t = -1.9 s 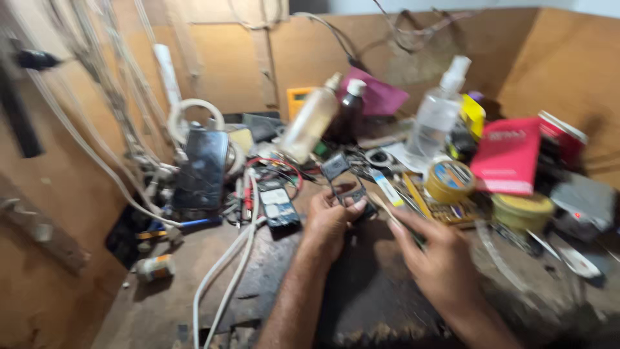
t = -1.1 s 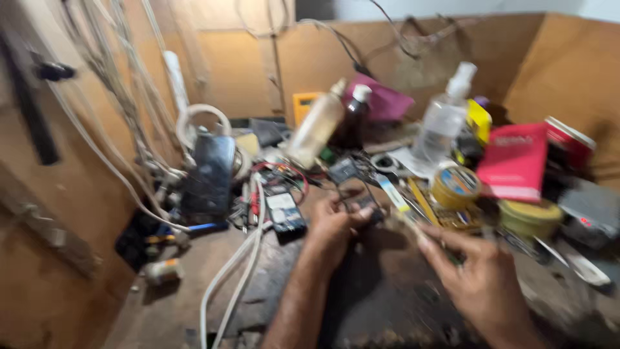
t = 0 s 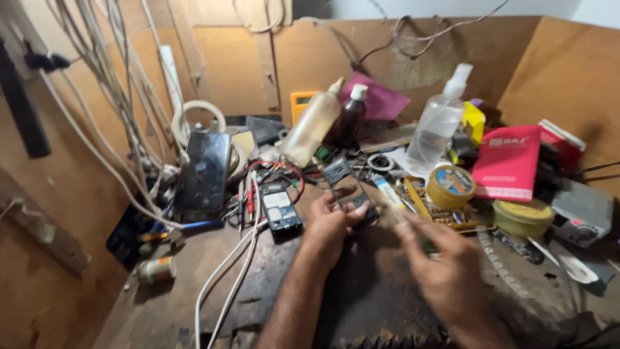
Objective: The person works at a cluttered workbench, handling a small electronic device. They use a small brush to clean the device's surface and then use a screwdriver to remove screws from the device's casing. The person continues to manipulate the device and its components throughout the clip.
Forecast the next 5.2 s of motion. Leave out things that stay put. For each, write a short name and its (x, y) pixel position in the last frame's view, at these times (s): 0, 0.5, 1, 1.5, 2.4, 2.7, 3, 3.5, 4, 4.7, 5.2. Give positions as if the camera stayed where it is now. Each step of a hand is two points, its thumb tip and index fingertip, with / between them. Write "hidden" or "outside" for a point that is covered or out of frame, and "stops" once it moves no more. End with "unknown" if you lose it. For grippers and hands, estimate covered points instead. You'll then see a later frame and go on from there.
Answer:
black plastic phone frame: (349, 191) (341, 195) (355, 195) (355, 198) (350, 198) (355, 192) (362, 205) (360, 209) (361, 213) (366, 225) (370, 224)
small green-handled brush: (409, 229) (394, 231) (401, 246) (386, 199) (418, 222) (393, 214) (397, 214) (397, 208) (382, 190) (377, 201) (385, 194)
left hand: (364, 210)/(355, 192) (360, 208)/(350, 190) (363, 214)/(354, 191) (371, 219)/(359, 195) (368, 218)/(352, 189) (363, 219)/(359, 190) (353, 191)/(354, 186) (345, 189)/(338, 176) (352, 193)/(351, 177) (359, 202)/(361, 194) (364, 203)/(367, 194)
right hand: (406, 237)/(406, 218) (393, 236)/(397, 218) (390, 231)/(395, 218) (380, 208)/(384, 193) (421, 229)/(421, 216) (381, 219)/(395, 221) (388, 223)/(391, 232) (402, 214)/(396, 219) (379, 197)/(381, 181) (372, 204)/(371, 191) (377, 204)/(379, 193)

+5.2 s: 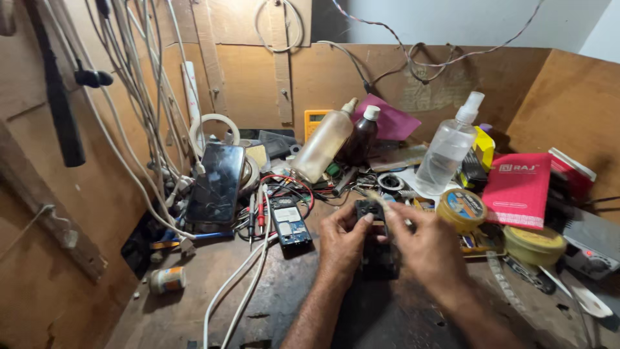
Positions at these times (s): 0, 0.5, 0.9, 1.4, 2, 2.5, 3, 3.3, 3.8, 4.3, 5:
black plastic phone frame: (376, 239) (379, 240) (375, 240) (376, 239) (383, 241) (379, 241) (381, 231) (386, 226) (373, 213) (373, 219) (367, 217)
small green-handled brush: (392, 210) (401, 217) (396, 232) (392, 233) (389, 214) (381, 214) (407, 214) (410, 209) (416, 209) (380, 231) (389, 224)
left hand: (371, 218)/(374, 209) (370, 219)/(372, 207) (367, 226)/(370, 215) (371, 231)/(372, 216) (374, 231)/(377, 214) (376, 229)/(375, 208) (370, 216)/(369, 199) (384, 232)/(372, 206) (369, 226)/(358, 205) (362, 229)/(370, 215) (365, 235)/(333, 196)
right hand: (385, 220)/(386, 209) (391, 225)/(395, 211) (391, 237)/(390, 220) (386, 241)/(386, 223) (387, 226)/(384, 209) (390, 216)/(388, 205) (401, 217)/(403, 229) (398, 210)/(396, 223) (408, 202)/(402, 212) (381, 235)/(376, 214) (386, 233)/(383, 217)

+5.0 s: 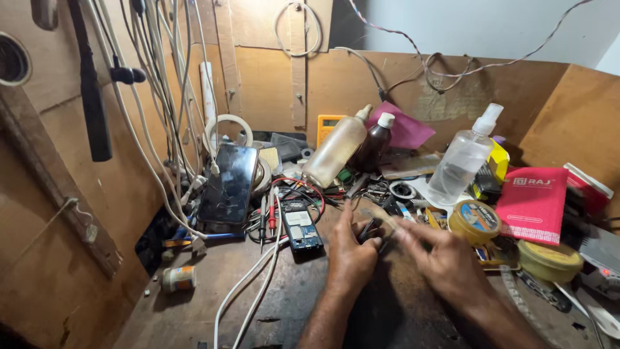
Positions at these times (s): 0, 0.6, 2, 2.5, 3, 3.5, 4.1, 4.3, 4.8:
black plastic phone frame: (379, 223) (380, 221) (386, 221) (385, 225) (392, 226) (394, 228) (390, 217) stops
small green-handled brush: (402, 231) (390, 250) (404, 242) (416, 236) (415, 234) (445, 215) (438, 209) (449, 222) (421, 244)
left hand: (376, 241)/(345, 200) (374, 241)/(330, 197) (380, 237)/(336, 195) (377, 241)/(339, 197) (381, 242)/(359, 199) (381, 243)/(359, 199) (378, 232)/(353, 200) (375, 226)/(350, 199) (365, 223)/(355, 203)
right hand: (399, 240)/(396, 223) (398, 257)/(392, 235) (410, 243)/(405, 224) (415, 233)/(413, 216) (418, 235)/(416, 219) (439, 215)/(439, 201) (437, 217)/(434, 205) (446, 227)/(448, 222) (407, 254)/(407, 234)

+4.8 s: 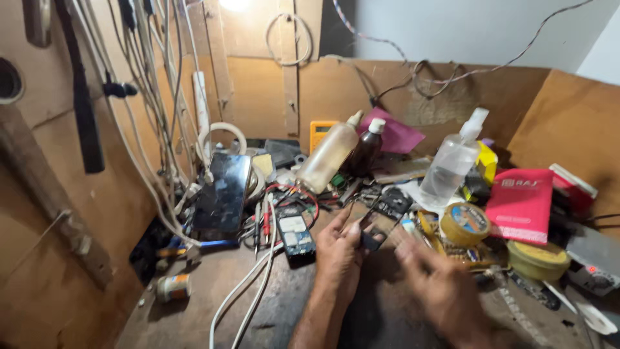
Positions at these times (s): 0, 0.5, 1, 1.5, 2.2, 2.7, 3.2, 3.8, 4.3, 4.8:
black plastic phone frame: (382, 219) (387, 224) (383, 219) (383, 218) (371, 215) (376, 225) (371, 223) (365, 222) (356, 220) (355, 215)
small green-handled brush: (413, 247) (415, 241) (415, 240) (405, 250) (402, 256) (420, 245) (426, 241) (395, 253) (406, 273) (421, 272)
left hand: (358, 228)/(348, 208) (354, 227)/(338, 207) (350, 225)/(333, 208) (350, 225)/(334, 207) (349, 225)/(344, 210) (368, 235)/(369, 227) (367, 229)/(369, 220) (368, 230)/(373, 220) (357, 227)/(359, 218) (356, 223)/(357, 214)
right hand: (399, 257)/(399, 237) (409, 255)/(409, 235) (405, 254)/(402, 234) (403, 270)/(400, 246) (405, 266)/(406, 247) (418, 250)/(420, 235) (417, 250)/(419, 230) (403, 258)/(405, 241) (407, 286)/(401, 265) (419, 284)/(411, 258)

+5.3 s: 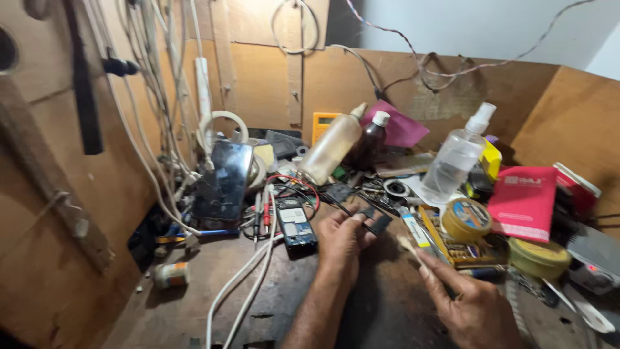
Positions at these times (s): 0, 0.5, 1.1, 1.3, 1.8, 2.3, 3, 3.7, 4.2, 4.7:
black plastic phone frame: (357, 207) (362, 207) (368, 207) (367, 207) (365, 209) (374, 209) (387, 223) (390, 218) (383, 234) (379, 237)
small green-handled brush: (422, 264) (420, 264) (403, 249) (404, 249) (418, 242) (413, 245) (400, 218) (424, 203) (402, 211) (390, 221)
left hand: (361, 216)/(360, 205) (362, 215)/(364, 205) (370, 211)/(369, 204) (367, 212)/(368, 205) (367, 213)/(369, 206) (383, 222)/(379, 205) (390, 233)/(387, 215) (388, 232)/(385, 210) (370, 209)/(372, 203) (375, 218)/(373, 205)
right hand: (420, 273)/(419, 246) (420, 278)/(414, 251) (413, 257)/(413, 232) (414, 258)/(411, 238) (427, 254)/(424, 232) (423, 255)/(421, 234) (402, 219)/(401, 200) (426, 208)/(421, 209) (405, 214)/(395, 223) (386, 224)/(385, 204)

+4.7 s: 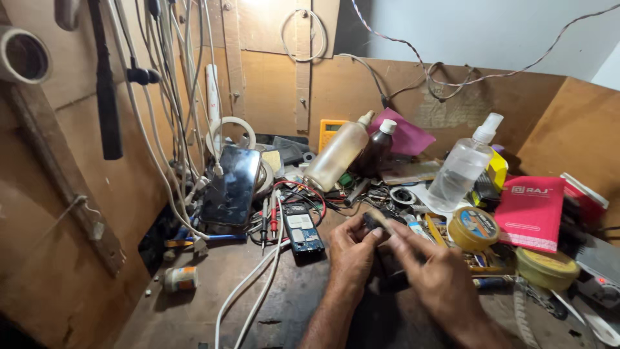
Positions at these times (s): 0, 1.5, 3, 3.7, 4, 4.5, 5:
black plastic phone frame: (385, 249) (387, 230) (381, 241) (368, 239) (370, 235) (373, 230) (383, 228)
small green-handled brush: (396, 234) (404, 248) (399, 256) (393, 252) (404, 236) (414, 231) hidden
left hand: (381, 230)/(379, 217) (381, 230)/(383, 231) (368, 248)/(370, 234) (361, 243)/(361, 233) (366, 239)/(361, 236) (366, 235)/(368, 232) (374, 236)/(371, 229)
right hand: (393, 237)/(392, 216) (407, 252)/(404, 228) (395, 263)/(393, 237) (399, 250)/(398, 228) (402, 232)/(404, 215) (414, 236)/(421, 228) (388, 230)/(383, 231)

